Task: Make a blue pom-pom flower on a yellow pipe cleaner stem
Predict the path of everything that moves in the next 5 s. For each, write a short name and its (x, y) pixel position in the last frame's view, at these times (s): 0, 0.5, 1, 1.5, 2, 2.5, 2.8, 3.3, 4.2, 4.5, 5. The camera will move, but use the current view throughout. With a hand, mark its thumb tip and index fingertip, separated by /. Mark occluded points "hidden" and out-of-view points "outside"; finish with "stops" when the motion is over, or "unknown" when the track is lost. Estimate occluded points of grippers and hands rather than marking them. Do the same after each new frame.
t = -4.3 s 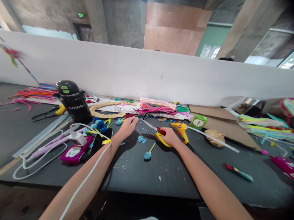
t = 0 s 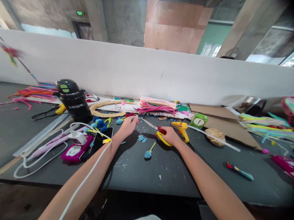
left hand: (138, 116)/(136, 124) (139, 116)/(137, 125) (139, 117)/(137, 124) (139, 117)/(137, 124) (141, 123)/(136, 128) (143, 123)/(144, 124) (145, 123)/(143, 126) (139, 120)/(137, 121) (139, 116)/(138, 120) stops

